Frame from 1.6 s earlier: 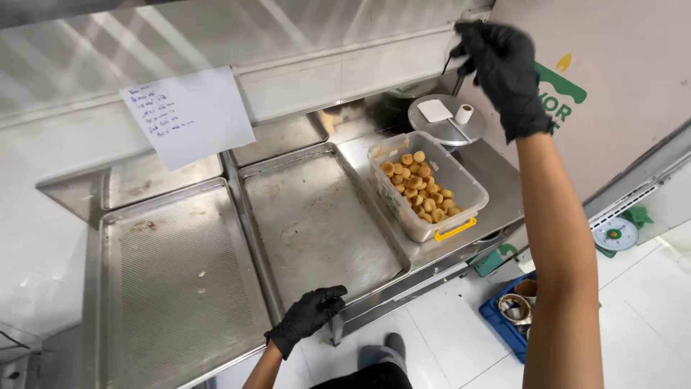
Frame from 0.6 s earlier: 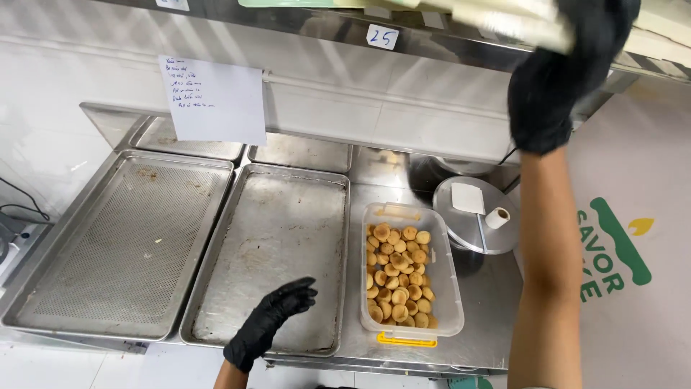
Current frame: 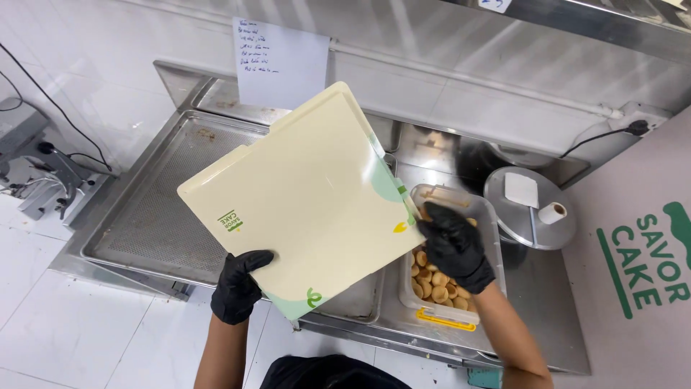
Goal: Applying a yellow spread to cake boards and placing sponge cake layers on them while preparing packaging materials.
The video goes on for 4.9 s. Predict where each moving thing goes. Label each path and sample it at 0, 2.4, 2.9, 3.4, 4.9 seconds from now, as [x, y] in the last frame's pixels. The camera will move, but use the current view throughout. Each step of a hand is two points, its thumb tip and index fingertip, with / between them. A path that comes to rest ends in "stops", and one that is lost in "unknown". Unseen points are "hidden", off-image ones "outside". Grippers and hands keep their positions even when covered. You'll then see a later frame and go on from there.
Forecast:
cream cake board with green print: [302, 200] [394, 31] outside hidden hidden
left hand: [265, 258]/[267, 246] [213, 238]/[245, 223] [225, 178]/[241, 166] [213, 177]/[228, 170] [218, 216]/[230, 215]
right hand: [432, 235]/[424, 224] [477, 104]/[497, 71] outside outside unknown

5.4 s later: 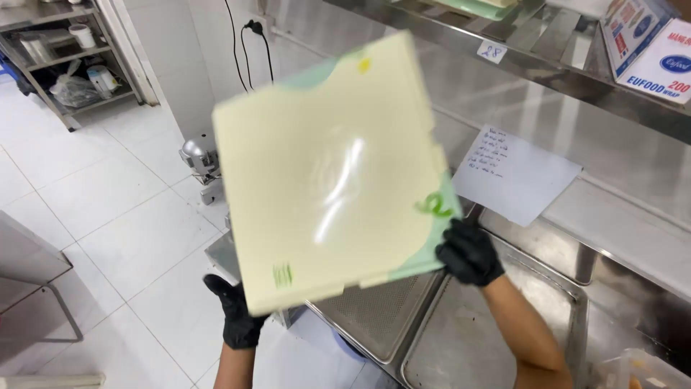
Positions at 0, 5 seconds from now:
right hand: [440, 250]/[444, 246] [679, 198]/[685, 187]

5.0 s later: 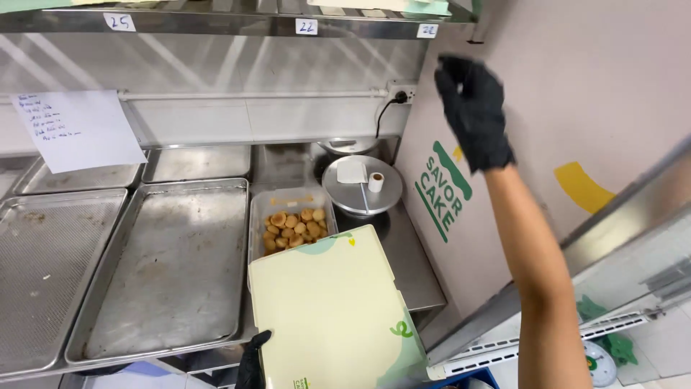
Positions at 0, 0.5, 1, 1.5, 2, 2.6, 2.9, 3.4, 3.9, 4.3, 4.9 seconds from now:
cream cake board with green print: hidden hidden hidden [324, 252] [316, 252] [313, 262] [293, 273] [299, 313] [323, 310] [341, 112] [341, 112]
large cream cake board with green print: hidden [383, 16] [383, 28] [390, 23] [435, 21] [397, 5] [329, 63] [302, 157] [315, 187] [330, 199] [348, 185]
clear plastic wrap piece: hidden hidden hidden hidden hidden hidden [330, 44] [314, 162] [327, 198] [342, 195] [361, 168]
right hand: [442, 77]/[445, 63] [423, 26]/[440, 20] [410, 46]/[429, 36] [411, 40]/[422, 29] [415, 74]/[423, 58] [410, 27]/[422, 0] [414, 81]/[428, 52] [403, 191]/[414, 158] [409, 237]/[424, 206] [407, 240]/[416, 215] [323, 225]/[316, 203]

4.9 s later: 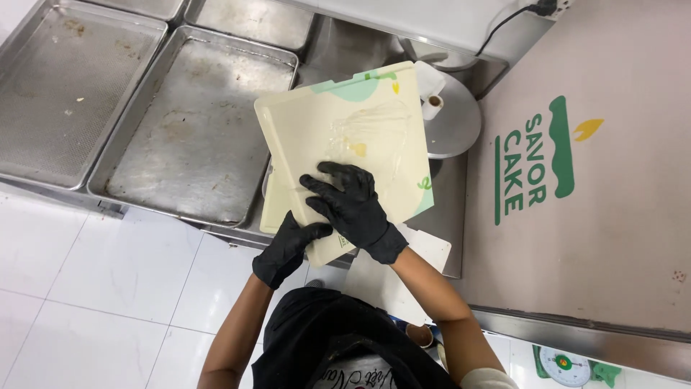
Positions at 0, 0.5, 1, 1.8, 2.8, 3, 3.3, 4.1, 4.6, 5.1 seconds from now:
large cream cake board with green print: [348, 157] [339, 168] [319, 183] [227, 164] [135, 208] [161, 237] [157, 261] [194, 205] [190, 221] [158, 302]
clear plastic wrap piece: [369, 140] [353, 150] [392, 159] [442, 192] [444, 131] [444, 131] [444, 131] [444, 131] hidden hidden
left hand: [326, 230]/[324, 211] [329, 229]/[330, 215] [296, 259]/[287, 230] [233, 260]/[222, 232] [184, 279]/[184, 267] [196, 302]/[200, 295] [195, 317]/[199, 310] [212, 268]/[213, 261] [210, 282]/[207, 274] [176, 356]/[180, 348]
right hand: [315, 206]/[309, 180] [314, 196]/[302, 181] [452, 115]/[446, 118] [448, 198]/[451, 192] [325, 207]/[326, 188] [319, 176]/[325, 162] [328, 172]/[332, 166] [352, 192]/[355, 182] [346, 211]/[350, 203] [283, 301]/[281, 297]

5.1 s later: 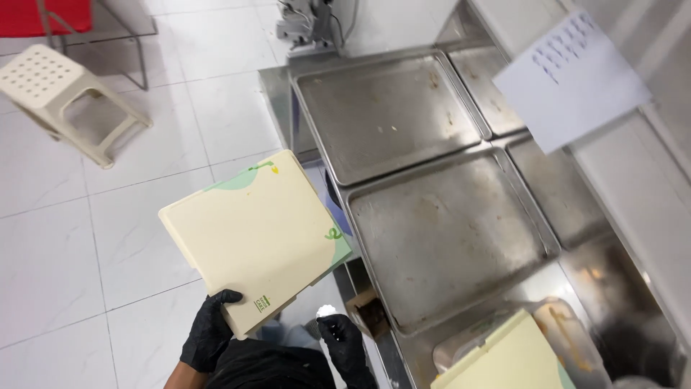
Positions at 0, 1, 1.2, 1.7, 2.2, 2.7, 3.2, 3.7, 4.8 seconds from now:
large cream cake board with green print: [257, 240] outside outside outside outside outside outside outside outside
small piece of tape: [326, 312] outside outside outside outside hidden hidden hidden hidden
left hand: [236, 296]/[235, 283] outside outside outside outside outside outside outside outside
right hand: [323, 328]/[324, 322] outside outside outside outside outside outside outside unknown

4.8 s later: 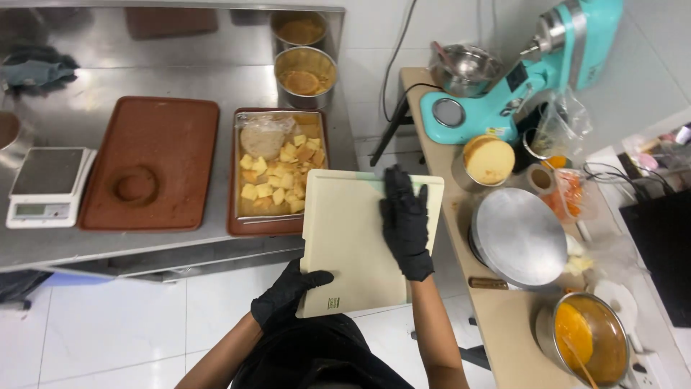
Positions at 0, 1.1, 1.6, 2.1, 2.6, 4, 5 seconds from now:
large cream cake board with green print: [367, 240] [427, 204] [504, 269] [489, 259] [489, 259] [489, 259] [501, 254]
small piece of tape: hidden hidden hidden [566, 212] [549, 204] hidden hidden
wooden spoon: [581, 365] [581, 365] [581, 365] [581, 365] [581, 365] [581, 365] [595, 364]
left hand: [329, 275]/[330, 261] [401, 155]/[402, 169] [471, 151]/[483, 147] [551, 210]/[586, 196] [539, 205]/[551, 202] [546, 231]/[537, 229] [543, 250]/[537, 242]
right hand: [381, 206]/[383, 177] [480, 217]/[506, 230] [511, 285]/[497, 288] [550, 223]/[573, 212] [544, 211]/[557, 204] [532, 320]/[531, 324] outside

